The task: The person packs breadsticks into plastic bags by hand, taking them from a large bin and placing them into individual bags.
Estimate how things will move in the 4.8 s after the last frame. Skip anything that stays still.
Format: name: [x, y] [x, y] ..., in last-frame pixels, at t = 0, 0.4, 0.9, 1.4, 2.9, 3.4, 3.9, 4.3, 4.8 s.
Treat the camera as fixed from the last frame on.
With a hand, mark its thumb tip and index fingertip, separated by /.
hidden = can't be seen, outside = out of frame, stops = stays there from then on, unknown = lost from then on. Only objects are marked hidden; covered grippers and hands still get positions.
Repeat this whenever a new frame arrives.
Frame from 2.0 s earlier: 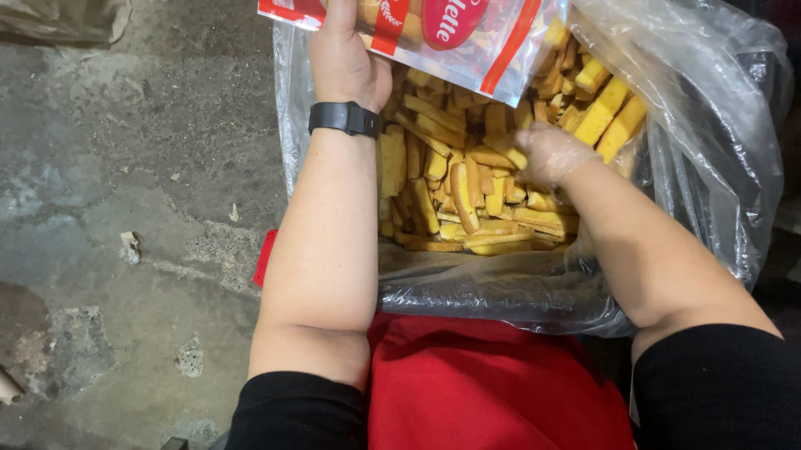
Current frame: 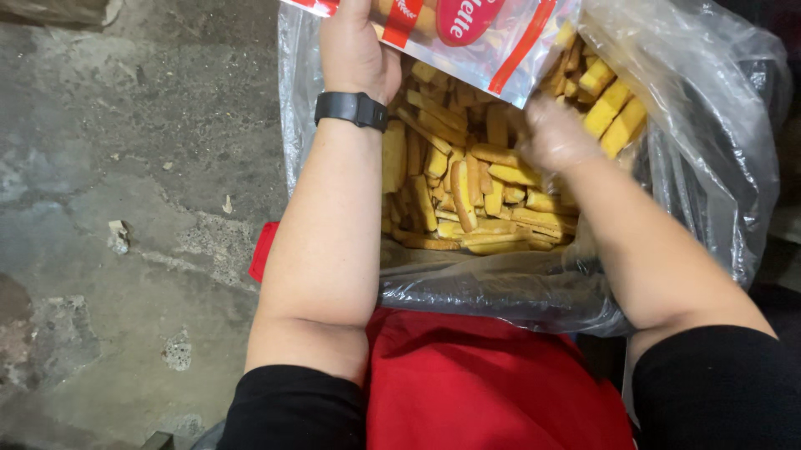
red and clear plastic pouch: hidden [432, 22] [431, 19] [430, 18] outside outside outside outside outside
handful of yellow breadsticks: hidden hidden hidden [496, 173] [629, 41] [586, 70] [602, 57] [567, 93] [581, 95]
right hand: [527, 147]/[525, 115] [515, 165]/[524, 149] [520, 167]/[520, 144] [502, 175]/[479, 148] [664, 48]/[691, 3] [633, 27]/[598, 3] [649, 76]/outside [578, 76]/[576, 28] [601, 70]/[599, 29]

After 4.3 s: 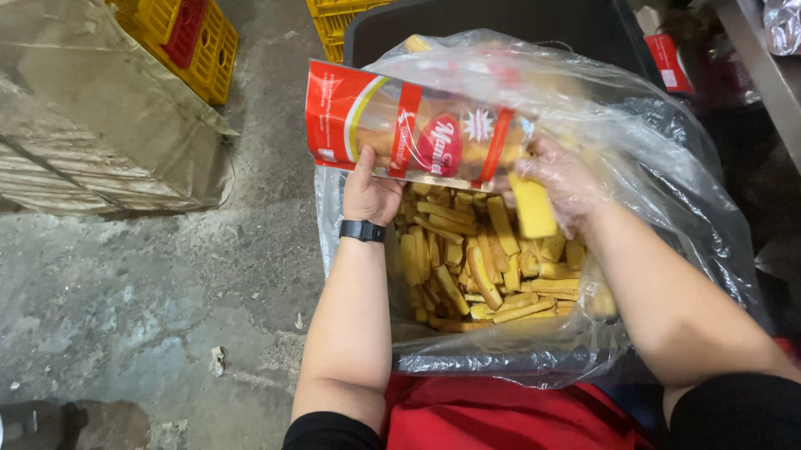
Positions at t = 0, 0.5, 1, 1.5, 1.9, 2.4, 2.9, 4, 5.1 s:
red and clear plastic pouch: [417, 129] [420, 131] [420, 139] [417, 143] [418, 146] [418, 144] [415, 143] [422, 137] [434, 145]
handful of yellow breadsticks: [516, 179] [528, 179] [525, 197] [519, 207] [531, 227] [522, 229] [514, 231] [519, 188] [525, 226]
left hand: [368, 148]/[378, 127] [373, 151]/[382, 133] [367, 154]/[376, 129] [375, 159]/[379, 132] [373, 160]/[381, 131] [373, 150]/[381, 128] [377, 153]/[384, 133] [364, 148]/[375, 127] [401, 160]/[401, 136]
right hand: [515, 167]/[512, 136] [531, 161]/[529, 133] [509, 177]/[500, 160] [515, 155]/[499, 160] [503, 189]/[492, 186] [487, 197]/[484, 176] [487, 188]/[480, 188] [517, 169]/[518, 147] [501, 186]/[493, 166]

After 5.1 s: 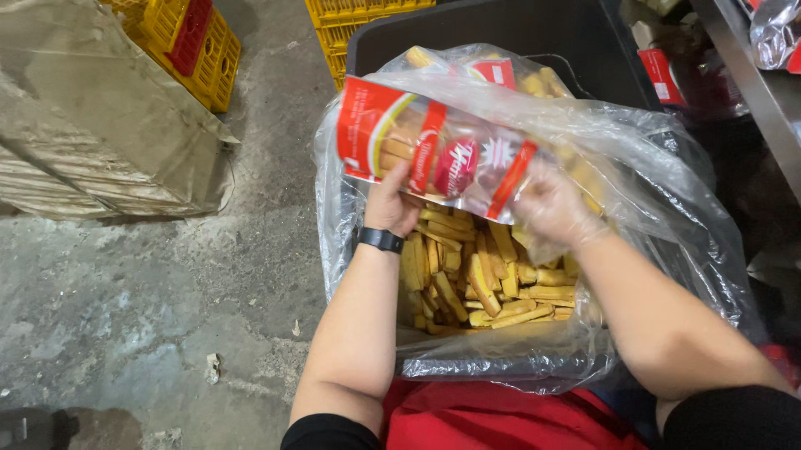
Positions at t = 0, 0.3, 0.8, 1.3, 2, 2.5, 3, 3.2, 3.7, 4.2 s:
red and clear plastic pouch: [438, 150] [407, 139] [425, 144] [411, 136] [432, 146] [430, 145] [424, 143] [431, 146] [436, 147] [445, 142]
handful of yellow breadsticks: [528, 231] [545, 186] [534, 194] [527, 193] [530, 223] [518, 206] [531, 183] [516, 199] [513, 168] [478, 161]
left hand: [406, 165]/[406, 141] [376, 155]/[378, 140] [395, 158]/[388, 138] [381, 152]/[379, 137] [397, 158]/[391, 138] [394, 158]/[391, 138] [391, 158]/[384, 136] [394, 159]/[390, 138] [396, 163]/[394, 139] [405, 169]/[404, 140]
right hand: [504, 191]/[497, 172] [569, 146]/[555, 134] [534, 151]/[524, 155] [524, 166]/[508, 160] [513, 194]/[501, 183] [514, 191]/[500, 173] [547, 195]/[516, 162] [528, 195]/[511, 164] [546, 188]/[512, 149] [523, 172]/[511, 144]

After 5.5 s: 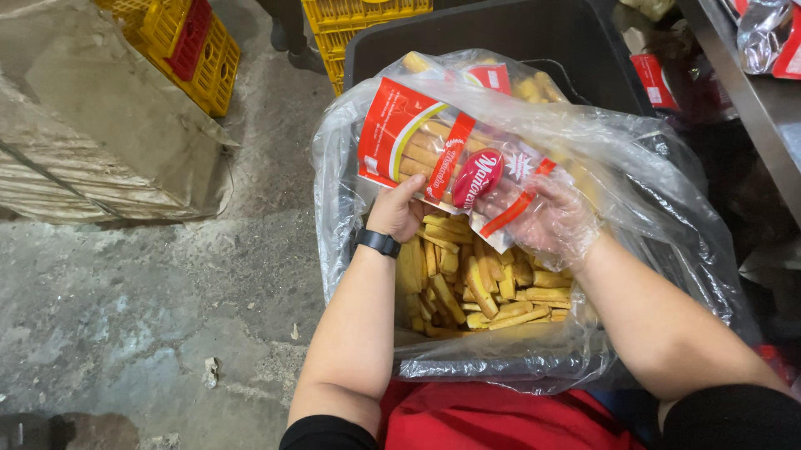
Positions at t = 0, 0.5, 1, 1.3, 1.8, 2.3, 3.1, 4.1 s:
red and clear plastic pouch: [456, 162] [457, 168] [482, 188] [477, 248] [461, 239] [464, 245] [458, 230] [467, 238]
left hand: [419, 178]/[423, 159] [432, 186]/[429, 158] [455, 207]/[445, 214] [472, 245]/[466, 187] [469, 228]/[466, 213] [462, 202]/[466, 202] [455, 198]/[454, 195] [456, 213]/[453, 207]
right hand: [533, 178]/[495, 153] [518, 193]/[492, 177] [521, 183]/[513, 190] [486, 232]/[490, 237] [494, 222]/[498, 219] [490, 216]/[487, 196] [508, 225]/[516, 215] [514, 224]/[512, 218]

